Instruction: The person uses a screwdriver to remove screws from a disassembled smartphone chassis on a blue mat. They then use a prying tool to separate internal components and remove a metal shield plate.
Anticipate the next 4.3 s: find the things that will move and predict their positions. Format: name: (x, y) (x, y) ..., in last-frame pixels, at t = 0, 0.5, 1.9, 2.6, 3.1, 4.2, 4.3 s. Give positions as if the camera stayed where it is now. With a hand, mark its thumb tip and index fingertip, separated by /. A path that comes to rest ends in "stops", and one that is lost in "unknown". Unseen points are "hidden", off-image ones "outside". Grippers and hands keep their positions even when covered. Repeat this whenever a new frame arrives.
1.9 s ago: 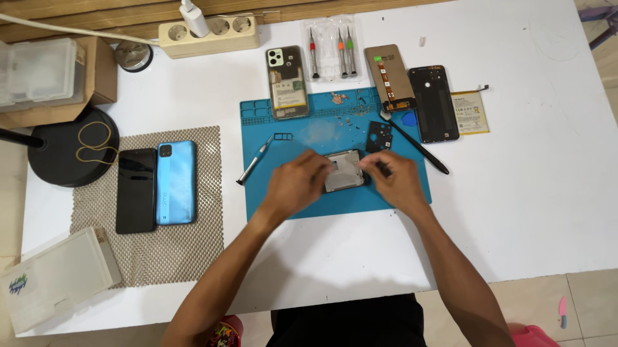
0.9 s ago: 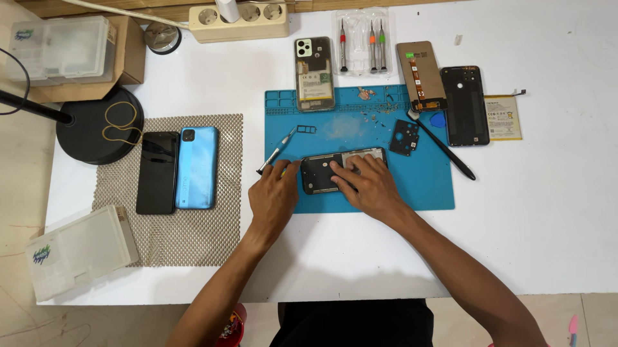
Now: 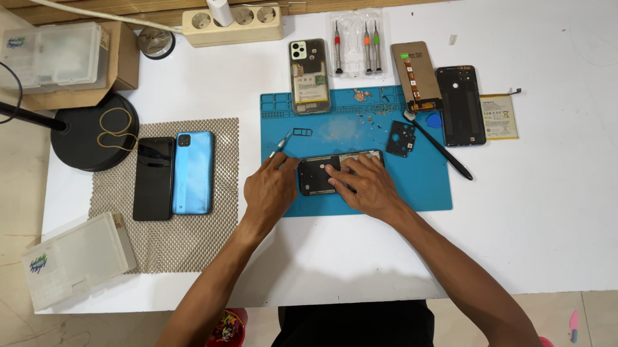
yellow-banded precision screwdriver: hidden hidden hidden (347, 143) (332, 141) stops
left hand: (287, 169)/(294, 162) (302, 159)/(307, 153) (289, 172)/(293, 161) (294, 177)/(289, 163) (301, 175)/(299, 163) stops
right hand: (332, 184)/(327, 169) (331, 184)/(326, 170) (333, 184)/(328, 170) (325, 151)/(331, 143) (313, 151)/(321, 144) (311, 152)/(320, 147) (312, 154)/(319, 149)

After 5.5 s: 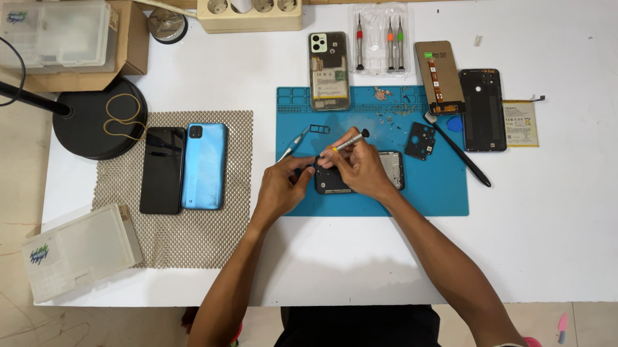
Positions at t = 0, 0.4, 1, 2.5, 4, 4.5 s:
yellow-banded precision screwdriver: (347, 144) (345, 146) (347, 144) (348, 154) (351, 168) (351, 164)
right hand: (329, 152)/(336, 147) (328, 156)/(335, 151) (328, 155)/(336, 150) (326, 160)/(342, 159) (328, 167)/(340, 165) (328, 162)/(336, 164)

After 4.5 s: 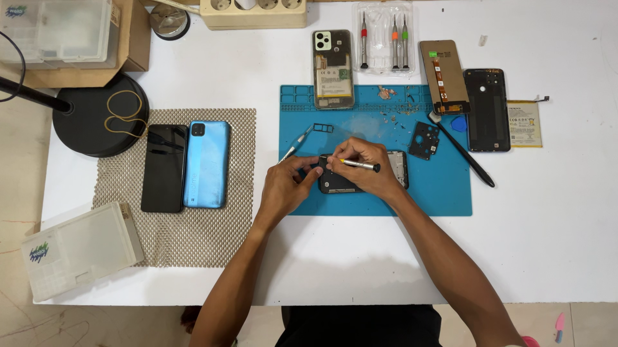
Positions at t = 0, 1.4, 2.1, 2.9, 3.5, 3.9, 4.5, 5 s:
yellow-banded precision screwdriver: (354, 164) (354, 170) (354, 171) (344, 172) hidden hidden hidden hidden
right hand: (330, 162)/(339, 163) (329, 167)/(341, 171) (330, 171)/(342, 173) (332, 170)/(337, 161) (330, 179)/(336, 152) stops

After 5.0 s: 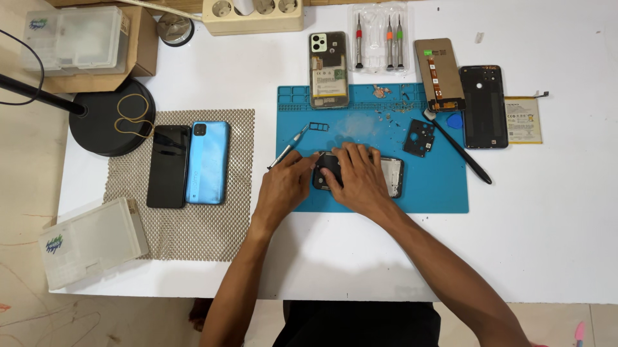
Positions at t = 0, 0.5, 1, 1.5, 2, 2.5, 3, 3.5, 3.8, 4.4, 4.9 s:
yellow-banded precision screwdriver: hidden hidden hidden hidden (296, 178) (296, 177) (296, 171) (305, 165) (293, 168) (295, 164) hidden
left hand: (308, 166)/(316, 155) (312, 166)/(313, 157) (306, 169)/(304, 167) (305, 169)/(304, 172) (305, 172)/(302, 169) (305, 169)/(301, 172) (307, 165)/(303, 167) (318, 159)/(308, 164) (307, 163)/(297, 169) (306, 161)/(294, 171) (312, 160)/(298, 170)

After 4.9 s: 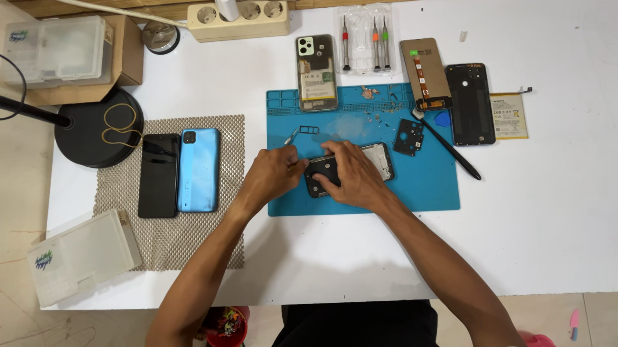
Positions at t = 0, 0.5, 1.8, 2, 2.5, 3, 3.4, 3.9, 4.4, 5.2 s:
left hand: (303, 164)/(290, 174) (298, 166)/(286, 177) (292, 169)/(283, 181) (289, 169)/(282, 182) (303, 170)/(297, 179) (303, 166)/(299, 176) (303, 163)/(296, 172) (306, 164)/(294, 174) (309, 166)/(303, 165) (328, 157)/(316, 163)
right hand: (317, 180)/(326, 146) (316, 180)/(327, 147) (317, 179)/(327, 148) (317, 178)/(325, 150) (315, 175)/(321, 155) (315, 173)/(323, 154) (316, 177)/(323, 157) (317, 184)/(323, 152) (318, 189)/(332, 154) (333, 191)/(366, 142)

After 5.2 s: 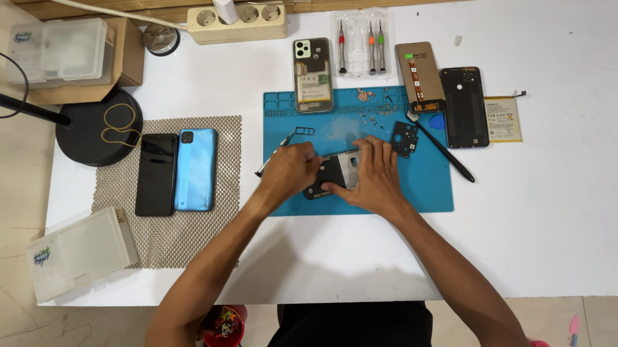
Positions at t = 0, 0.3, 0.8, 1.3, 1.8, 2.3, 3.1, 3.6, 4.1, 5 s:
disassembled smartphone chassis: (344, 173) (344, 172) (344, 172) (346, 171) (346, 171) (346, 171) (353, 171) stops
left hand: (320, 158)/(308, 164) (326, 157)/(314, 162) (329, 156)/(319, 162) (336, 153)/(326, 159) (334, 155)/(324, 163) (334, 154)/(323, 161) (348, 150)/(338, 156) (347, 150)/(338, 157) (352, 151)/(342, 157) (361, 148)/(350, 153)
right hand: (325, 192)/(357, 144) (325, 192)/(357, 143) (324, 194)/(358, 143) (325, 194)/(359, 142) (324, 195)/(371, 140) (325, 194)/(372, 143) (329, 191)/(374, 144) (337, 183)/(377, 144) (341, 180)/(382, 143) (343, 182)/(382, 142)

